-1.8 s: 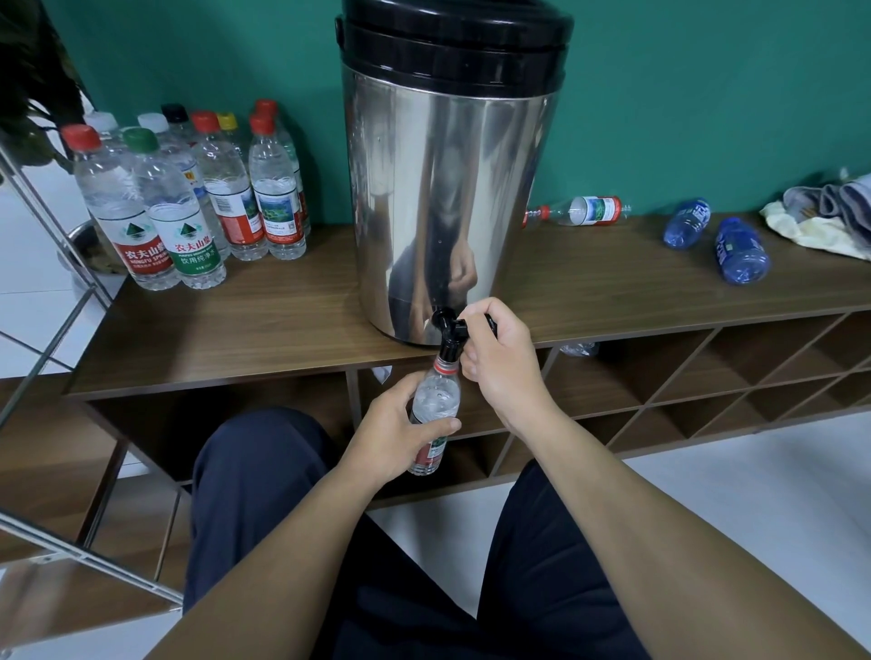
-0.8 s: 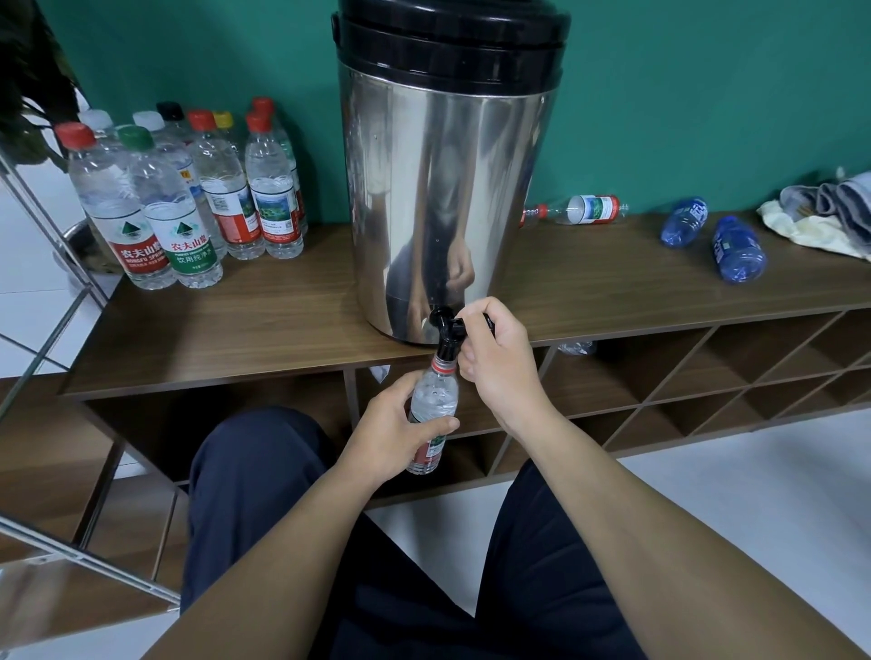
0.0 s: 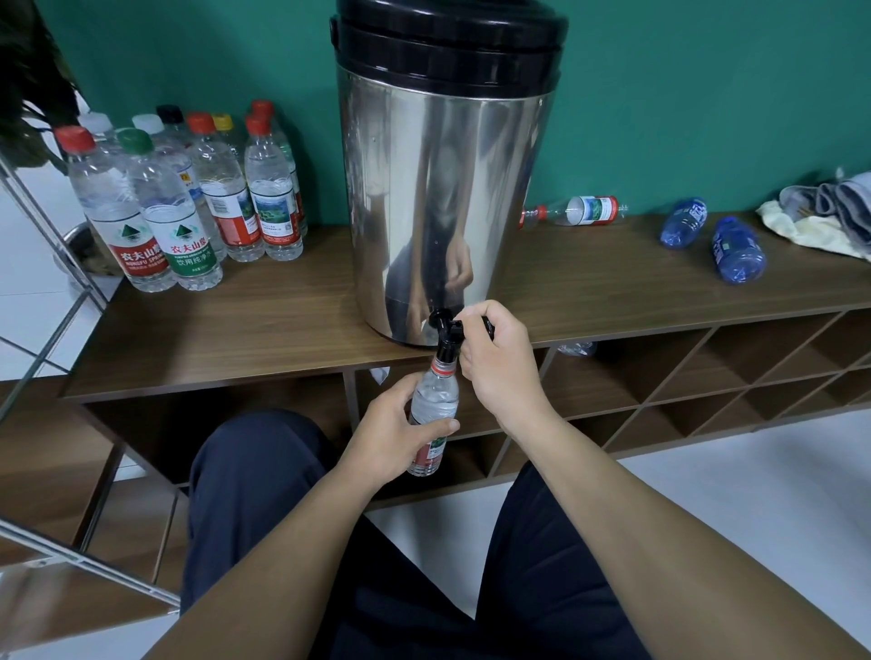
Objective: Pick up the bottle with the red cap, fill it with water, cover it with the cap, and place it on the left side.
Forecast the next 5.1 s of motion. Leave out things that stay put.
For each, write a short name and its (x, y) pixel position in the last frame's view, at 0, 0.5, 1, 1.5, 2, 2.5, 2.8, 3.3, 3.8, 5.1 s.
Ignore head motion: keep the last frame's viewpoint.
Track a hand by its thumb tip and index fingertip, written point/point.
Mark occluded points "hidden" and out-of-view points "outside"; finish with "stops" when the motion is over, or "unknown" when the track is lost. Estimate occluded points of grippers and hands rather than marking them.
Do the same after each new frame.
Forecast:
clear plastic bottle with red and white label: (431, 416) (433, 416) (437, 418) (451, 417) (461, 413) (463, 396) (399, 352) (296, 308) (243, 284) (235, 276)
red bottle cap: hidden hidden (488, 319) (505, 328) (501, 338) (486, 319) (419, 258) (282, 217) (211, 198) (205, 194)
black dispenser tap lever: (465, 328) (453, 311) stops
left hand: (457, 425)/(445, 380) (458, 424)/(445, 378) (464, 428)/(449, 389) (476, 430)/(464, 391) (486, 430)/(474, 384) (496, 408)/(485, 344) (433, 364)/(424, 294) (324, 305)/(300, 247) (265, 273)/(236, 225) (288, 216)/(296, 208)
right hand: (466, 315)/(456, 327) (451, 307)/(449, 311) (495, 299)/(484, 314) (504, 335)/(504, 310) (504, 343)/(499, 333) (504, 323)/(472, 305) (408, 270)/(433, 269) (281, 212)/(261, 213) (208, 199)/(192, 195) (345, 190)/(348, 208)

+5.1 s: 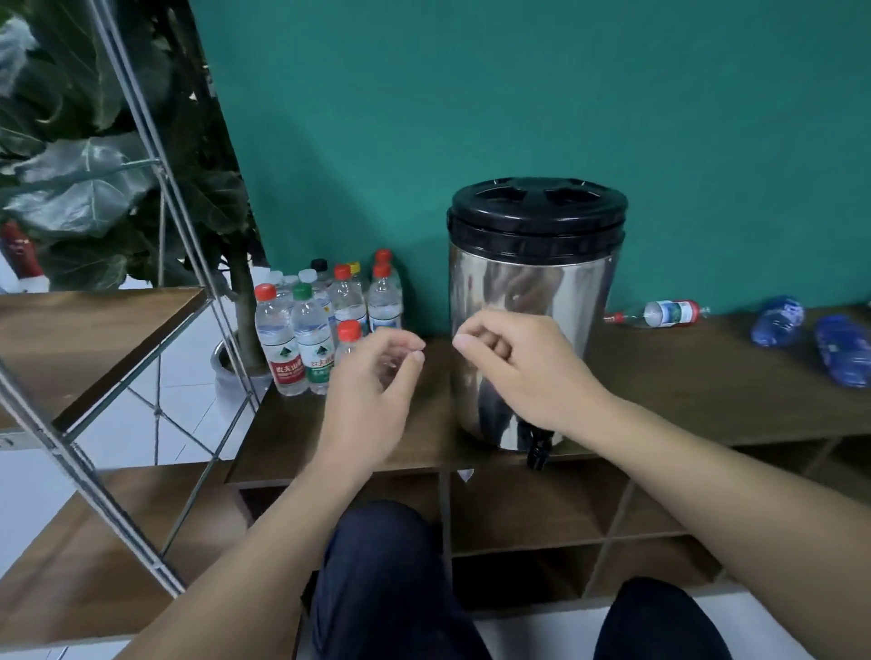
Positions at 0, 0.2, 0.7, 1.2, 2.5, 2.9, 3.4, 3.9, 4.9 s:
clear plastic bottle with red and white label: (600, 323) (600, 323) (600, 323) (584, 315) (647, 338) (691, 390) (624, 409) (575, 430) (563, 534)
red bottle cap: hidden hidden hidden (537, 319) (623, 293) (693, 305) (677, 300) (644, 358) (604, 424)
left hand: (416, 355)/(422, 349) (540, 372)/(548, 365) (664, 350)/(648, 338) (600, 305)/(569, 302) (666, 317)/(610, 315) (726, 382)/(681, 329) (671, 405)/(633, 329) (627, 424)/(599, 349) (585, 555)/(565, 490)
right hand: (460, 339)/(460, 349) (590, 360)/(590, 382) (695, 380)/(687, 374) (636, 336)/(646, 319) (661, 371)/(670, 349) (701, 321)/(696, 316) (644, 274)/(675, 339) (610, 310)/(656, 339) (602, 436)/(596, 419)

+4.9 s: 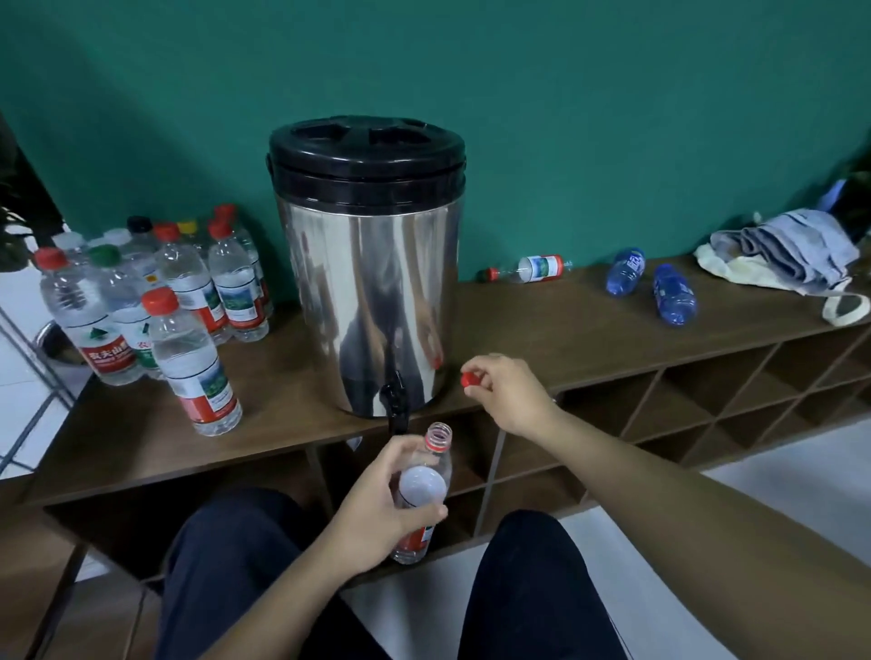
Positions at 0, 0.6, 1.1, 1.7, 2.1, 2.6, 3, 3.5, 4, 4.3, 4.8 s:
clear plastic bottle with red and white label: (422, 494) (394, 499) (391, 482) stops
red bottle cap: (470, 380) (458, 394) stops
black dispenser tap lever: (396, 392) (396, 392) (399, 389) (415, 398) stops
left hand: (443, 510)/(427, 450) (415, 517)/(401, 460) (413, 496)/(394, 442) (415, 495)/(397, 449) (417, 492)/(400, 446) (418, 492)/(401, 449) (419, 492)/(403, 451) (420, 494)/(405, 455) (418, 492)/(400, 451) stops
right hand: (467, 391)/(462, 376) (454, 362)/(455, 369) (378, 370)/(397, 403) (428, 381)/(406, 397) (409, 389)/(406, 405) stops

